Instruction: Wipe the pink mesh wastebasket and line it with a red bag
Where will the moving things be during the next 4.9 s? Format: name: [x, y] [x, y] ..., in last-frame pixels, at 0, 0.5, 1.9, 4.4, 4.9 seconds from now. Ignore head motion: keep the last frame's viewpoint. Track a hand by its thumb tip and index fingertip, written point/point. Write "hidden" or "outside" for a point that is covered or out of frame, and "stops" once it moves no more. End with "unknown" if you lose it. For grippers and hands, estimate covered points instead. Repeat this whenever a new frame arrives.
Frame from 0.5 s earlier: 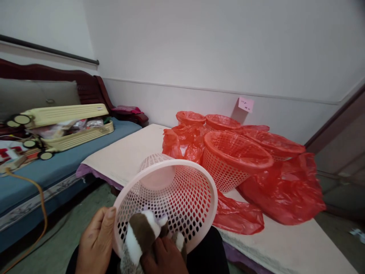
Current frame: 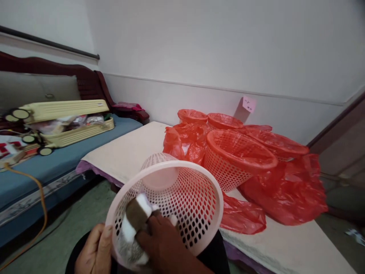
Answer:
pink mesh wastebasket: [165, 207] [173, 210] [171, 211] hidden hidden
brown and white cloth: [135, 227] [155, 210] [154, 207] [143, 207] [179, 196]
left hand: [112, 224]/[110, 238] [123, 223]/[122, 228] [121, 219]/[119, 223] unknown
right hand: [139, 247]/[137, 237] [164, 230]/[160, 224] [165, 230]/[159, 219] [146, 220]/[148, 221] [188, 200]/[187, 197]

